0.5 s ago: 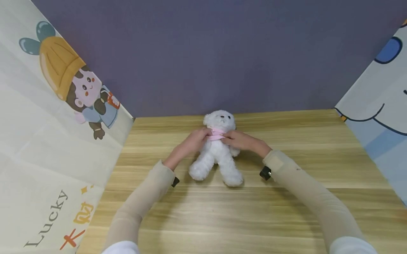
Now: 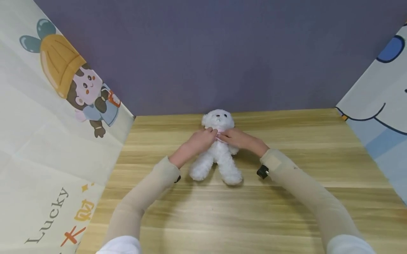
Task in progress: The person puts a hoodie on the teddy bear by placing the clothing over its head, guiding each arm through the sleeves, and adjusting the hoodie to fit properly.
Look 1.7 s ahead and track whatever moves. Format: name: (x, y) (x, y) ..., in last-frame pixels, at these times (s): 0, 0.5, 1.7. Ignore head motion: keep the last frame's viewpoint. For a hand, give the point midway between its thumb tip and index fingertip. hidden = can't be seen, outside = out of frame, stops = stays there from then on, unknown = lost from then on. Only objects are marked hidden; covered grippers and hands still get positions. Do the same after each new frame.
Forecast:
left hand: (217, 137) (211, 138) (208, 143)
right hand: (219, 138) (224, 140) (236, 141)

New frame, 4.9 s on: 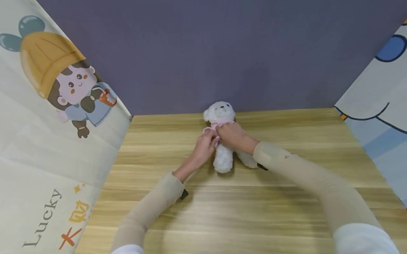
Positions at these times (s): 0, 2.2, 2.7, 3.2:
white teddy bear: (225, 140) (224, 134) (224, 134) (221, 131)

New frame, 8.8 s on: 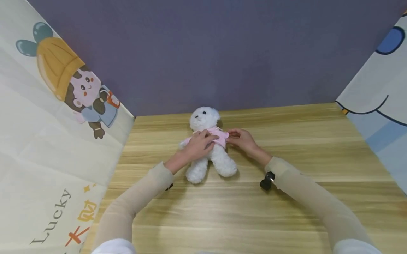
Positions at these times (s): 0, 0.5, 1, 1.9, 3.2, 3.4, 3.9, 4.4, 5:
small pink hoodie: (214, 137) (213, 137) (206, 139) (210, 136) (211, 140) (210, 141) (213, 141) (206, 143) (210, 139)
left hand: (219, 141) (210, 142) (190, 138) (204, 133) (224, 142) (225, 140) (210, 132) (193, 142) (194, 143)

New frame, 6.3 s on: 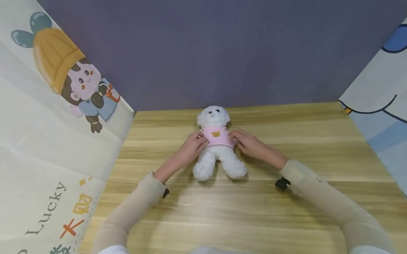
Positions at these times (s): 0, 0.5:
white teddy bear: (216, 143) (221, 129)
small pink hoodie: (216, 137) (220, 124)
left hand: (210, 145) (203, 127)
right hand: (235, 141) (238, 123)

